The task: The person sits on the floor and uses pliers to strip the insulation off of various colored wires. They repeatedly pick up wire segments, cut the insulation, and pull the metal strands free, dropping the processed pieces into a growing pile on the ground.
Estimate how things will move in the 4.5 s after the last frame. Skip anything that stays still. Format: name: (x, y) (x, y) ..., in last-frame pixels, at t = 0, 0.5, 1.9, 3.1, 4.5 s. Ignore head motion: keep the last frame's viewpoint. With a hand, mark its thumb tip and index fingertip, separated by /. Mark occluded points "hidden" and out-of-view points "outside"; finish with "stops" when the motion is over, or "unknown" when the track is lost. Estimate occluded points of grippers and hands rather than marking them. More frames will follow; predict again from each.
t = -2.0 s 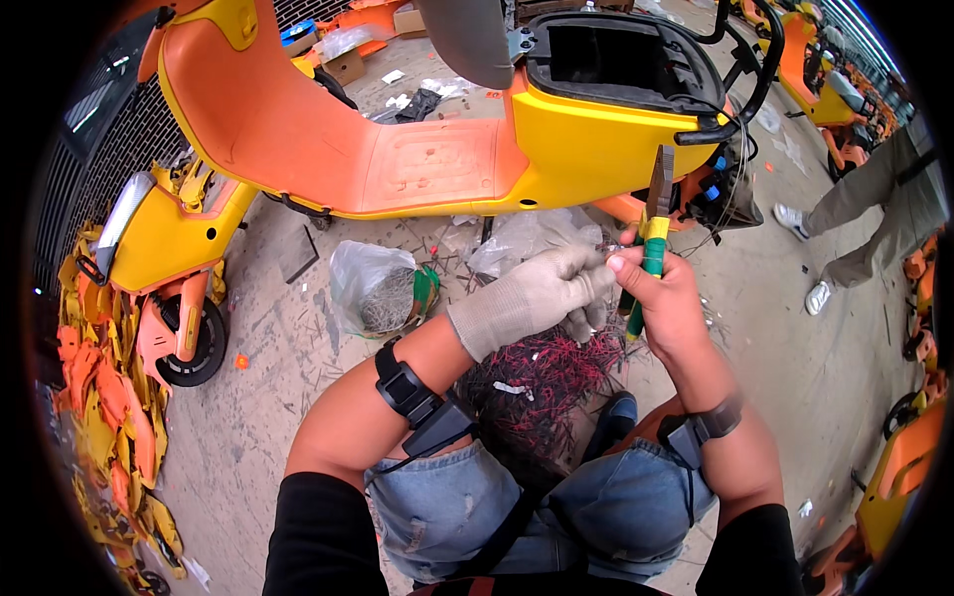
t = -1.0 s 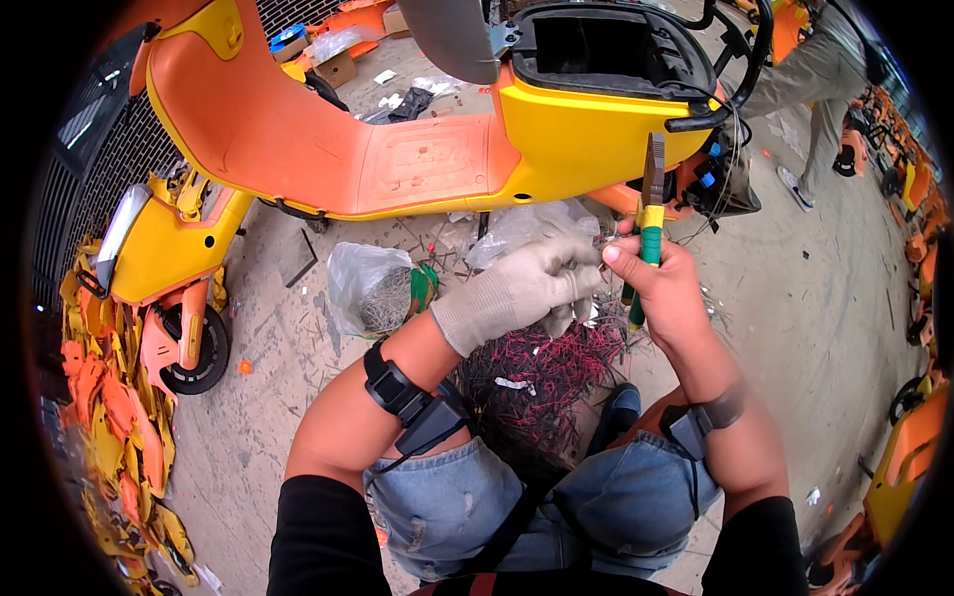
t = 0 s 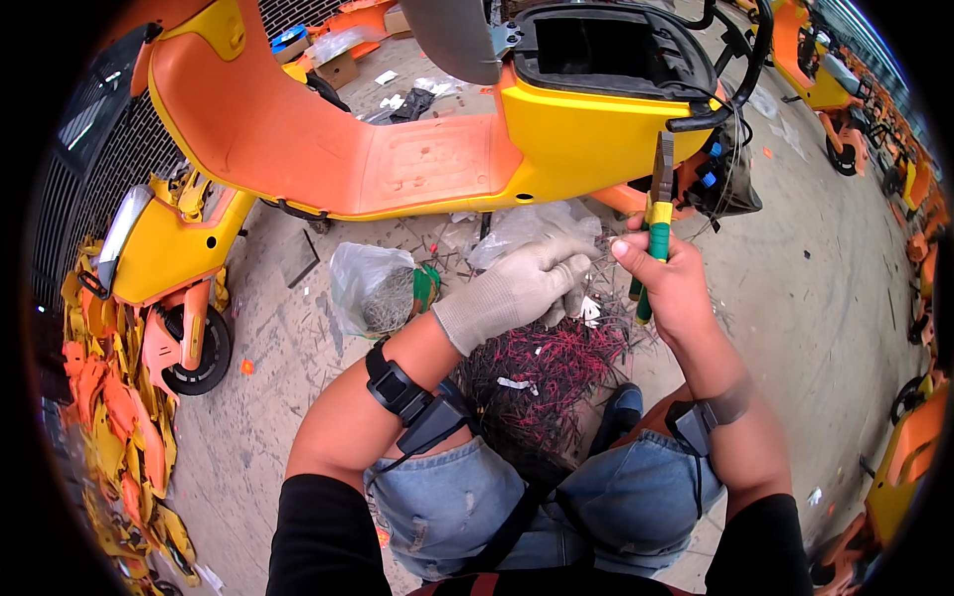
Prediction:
green and yellow pliers: (659, 216) (659, 216) (660, 213) (668, 207) (586, 271)
short thin wire piece: (604, 243) (602, 244) (600, 248) (574, 271) (541, 245)
left hand: (591, 283)/(590, 271) (586, 279)/(585, 277) (576, 292)/(576, 284) (562, 272)/(560, 269) (549, 249)/(545, 249)
right hand: (613, 250)/(617, 249) (613, 249)/(617, 250) (616, 243)/(618, 244) (627, 231)/(631, 228) (572, 313)/(576, 313)

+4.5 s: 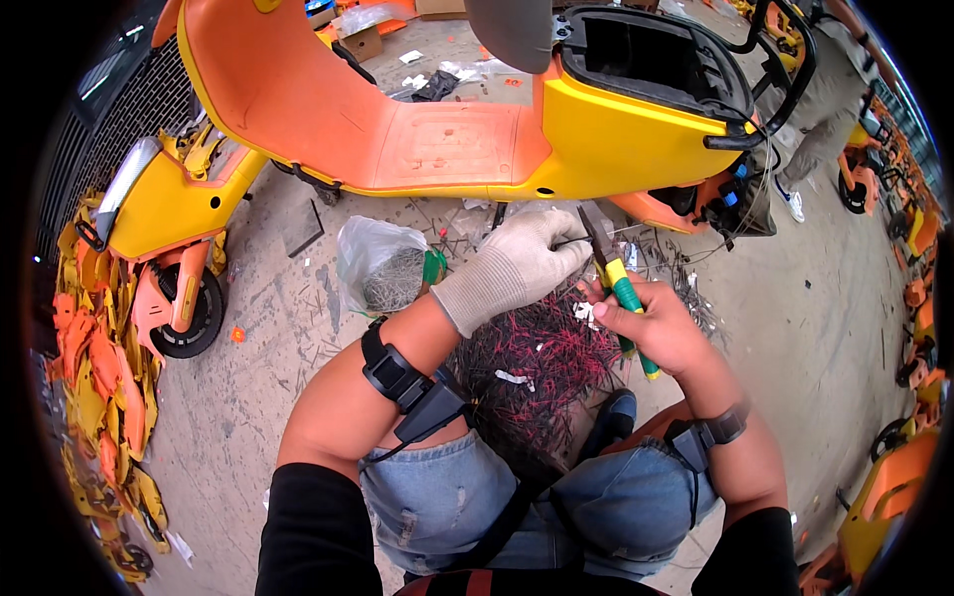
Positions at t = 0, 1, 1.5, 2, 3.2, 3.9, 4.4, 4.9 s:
green and yellow pliers: (613, 273) (616, 283) (608, 292) (581, 325) (593, 366) (600, 361) (621, 350) (602, 340)
short thin wire piece: (571, 241) (572, 255) (549, 240) (573, 268) hidden hidden hidden hidden
black connector with blue cap: (739, 170) (739, 170) (739, 170) (739, 170) (739, 170) (739, 170) (739, 170) (765, 178)
left hand: (580, 246)/(574, 246) (575, 259)/(571, 263) (554, 249)/(553, 238) (579, 280)/(587, 265) (383, 247)/(376, 250) (603, 233)/(596, 232) (741, 164)/(737, 174) (752, 110)/(761, 127)
right hand: (595, 312)/(597, 313) (600, 312)/(610, 329) (600, 324)/(609, 327) (589, 358)/(605, 355) (608, 392)/(618, 373) (612, 392)/(615, 370) (631, 386)/(634, 361) (609, 375)/(618, 351)

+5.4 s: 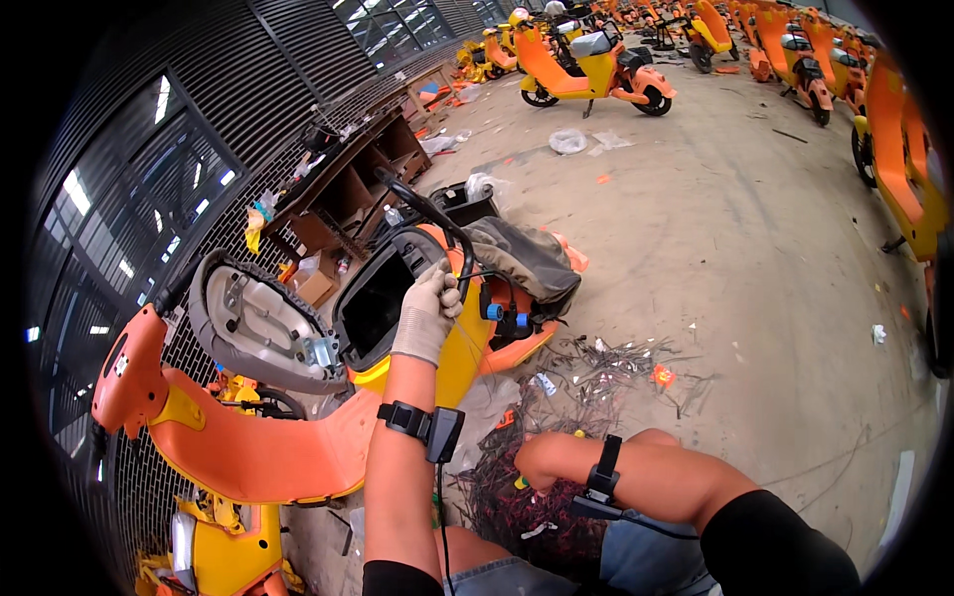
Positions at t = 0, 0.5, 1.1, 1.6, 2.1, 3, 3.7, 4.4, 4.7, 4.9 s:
green and yellow pliers: (522, 481) (527, 478) (525, 464) (511, 381) (501, 403) (462, 431) (466, 429) (462, 452) (464, 458) (462, 463)
black connector with blue cap: (493, 310) (477, 253) (418, 309) (485, 403) (498, 384) (512, 455) (508, 459) (497, 486) (498, 492) (495, 495)
bunch of long silvery wires: (462, 320) (443, 298) (363, 280) (400, 391) (394, 417) (404, 447) (409, 445) (398, 456) stops
left hand: (438, 268)/(447, 258) (410, 257)/(417, 241) (358, 334)/(363, 307) (387, 451)/(405, 442) (397, 466)/(411, 458) (395, 466)/(406, 462) (421, 471)/(441, 472) (442, 480)/(446, 474) stops
right hand: (546, 491)/(540, 473) (550, 492)/(546, 472) (548, 479)/(544, 460) (497, 395)/(503, 407) (491, 371)/(478, 389) (470, 455)/(473, 460) (473, 472)/(475, 459) (470, 492)/(470, 477) (472, 496)/(472, 482) (471, 501)/(471, 485)

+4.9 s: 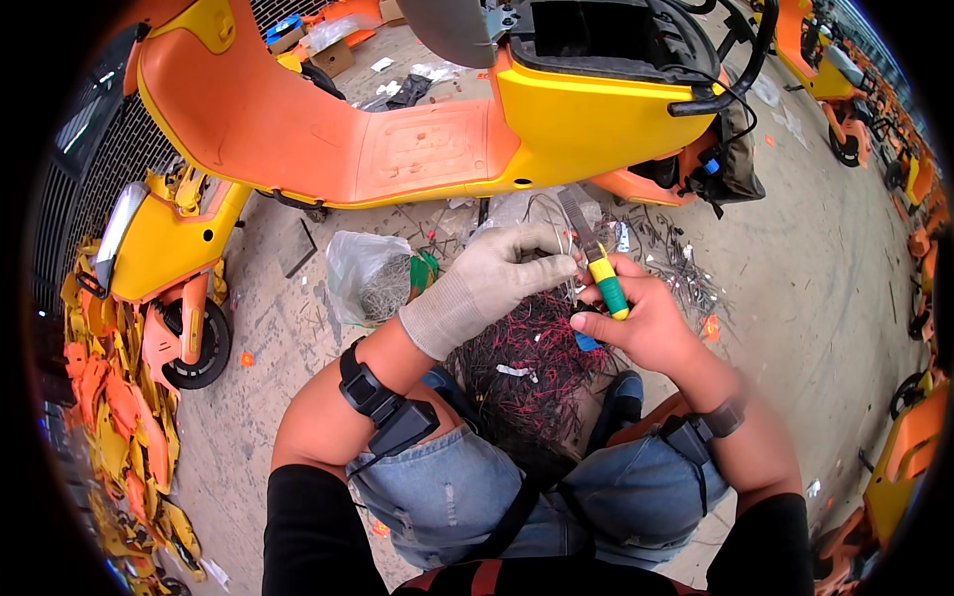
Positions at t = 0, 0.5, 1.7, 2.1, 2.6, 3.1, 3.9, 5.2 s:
green and yellow pliers: (601, 270) (601, 268) (607, 264) (635, 246) (649, 238) (627, 249) (626, 242) (592, 293)
black connector with blue cap: (586, 331) (585, 328) (586, 328) (601, 308) (609, 300) (595, 327) (582, 317) (534, 291)
bunch of long silvery wires: (552, 212) (549, 210) (545, 215) (540, 227) (555, 227) (537, 219) (558, 209) hidden
left hand: (571, 268)/(572, 259) (569, 272)/(572, 266) (570, 260)/(569, 256) (566, 251)/(561, 243) (569, 252)/(571, 245) (580, 257)/(577, 256) (574, 254)/(585, 242) (530, 290)/(536, 280)
right hand: (576, 326)/(584, 304) (574, 327)/(580, 301) (575, 324)/(579, 300) (589, 296)/(593, 282) (602, 281)/(603, 271) (591, 297)/(588, 285) (590, 283)/(586, 277) (588, 349)/(578, 349)

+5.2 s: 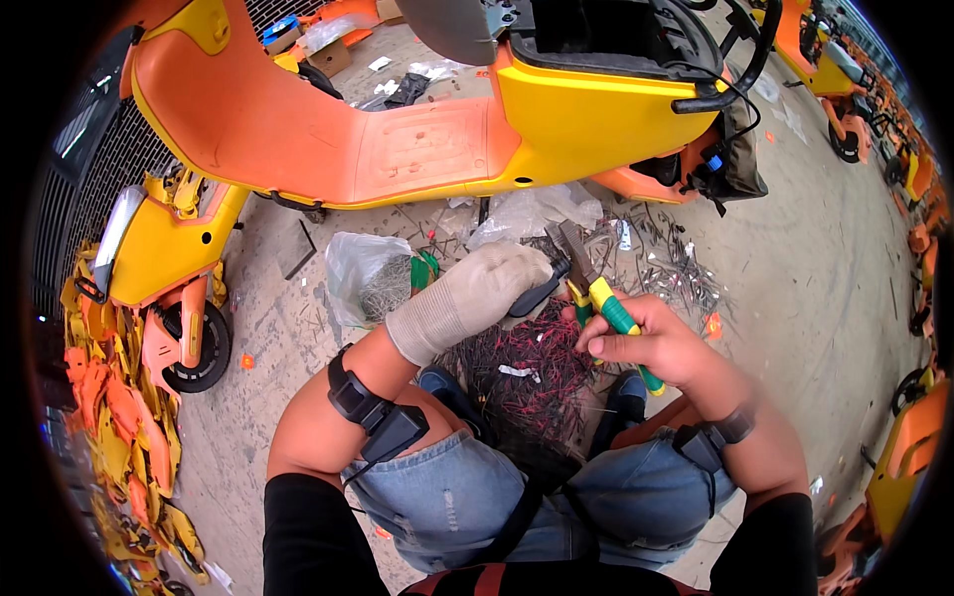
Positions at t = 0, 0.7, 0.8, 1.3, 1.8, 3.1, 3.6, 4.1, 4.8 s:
green and yellow pliers: (596, 295) (596, 298) (597, 297) (602, 301) (597, 301) (574, 282) (573, 293) (579, 297) (590, 302)
black connector with blue cap: (537, 294) (531, 294) (532, 293) (535, 296) (526, 320) (527, 266) (529, 280) (532, 284) (535, 301)
left hand: (533, 292)/(538, 282) (538, 269)/(549, 281) (536, 267)/(546, 293) (538, 292)/(550, 310) (570, 288)/(558, 310) (565, 274)/(543, 282) (538, 298)/(529, 290) (553, 310)/(536, 313) (558, 340)/(550, 339)
right hand: (592, 352)/(582, 352) (592, 353)/(583, 353) (593, 352)/(584, 354) (594, 344)/(580, 328) (589, 337)/(591, 334) (576, 335)/(578, 323) (579, 344)/(579, 331) (584, 346)/(581, 337) (596, 354)/(579, 338)

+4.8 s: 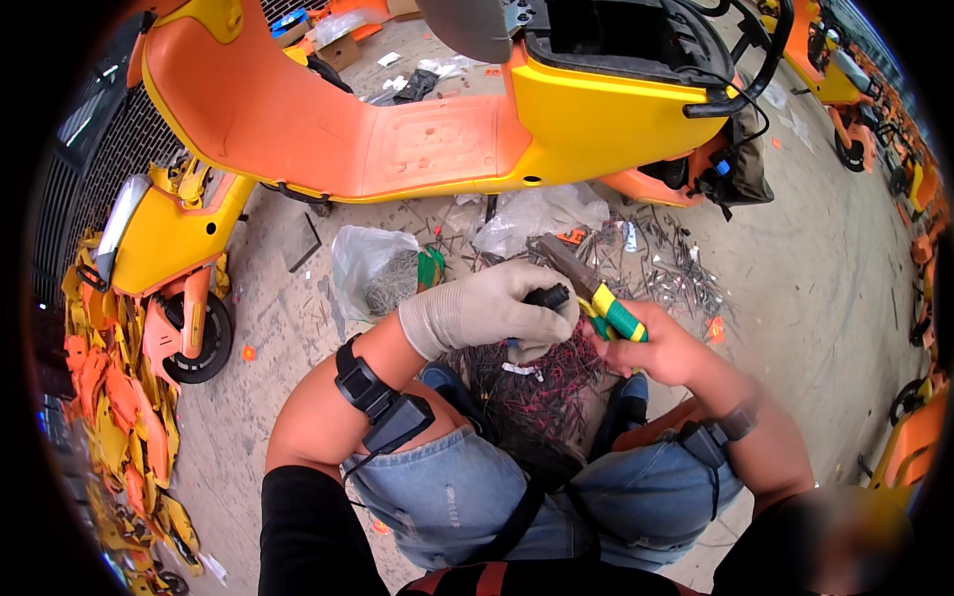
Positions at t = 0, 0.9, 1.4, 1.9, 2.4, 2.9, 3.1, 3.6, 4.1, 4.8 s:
green and yellow pliers: (599, 301) (611, 294) (607, 310) (617, 280) (645, 237) (643, 243) (636, 247) (618, 293) (616, 300) (618, 301)
bunch of long silvery wires: hidden hidden hidden (565, 226) (586, 227) (583, 228) (585, 247) (553, 244) (546, 244) (545, 248)
left hand: (569, 336)/(561, 335) (512, 276)/(508, 254) (583, 265)/(609, 221) (565, 241)/(570, 230) (571, 233)/(575, 249) (570, 233)/(573, 242) (573, 243)/(574, 256) (542, 246)/(540, 244) (537, 250)/(533, 247) (543, 261)/(538, 256)
right hand: (604, 352)/(588, 336) (618, 353)/(600, 327) (610, 370)/(589, 351) (642, 355)/(585, 297) (648, 296)/(625, 243) (649, 310)/(630, 240) (646, 312)/(625, 244) (656, 360)/(616, 290) stops

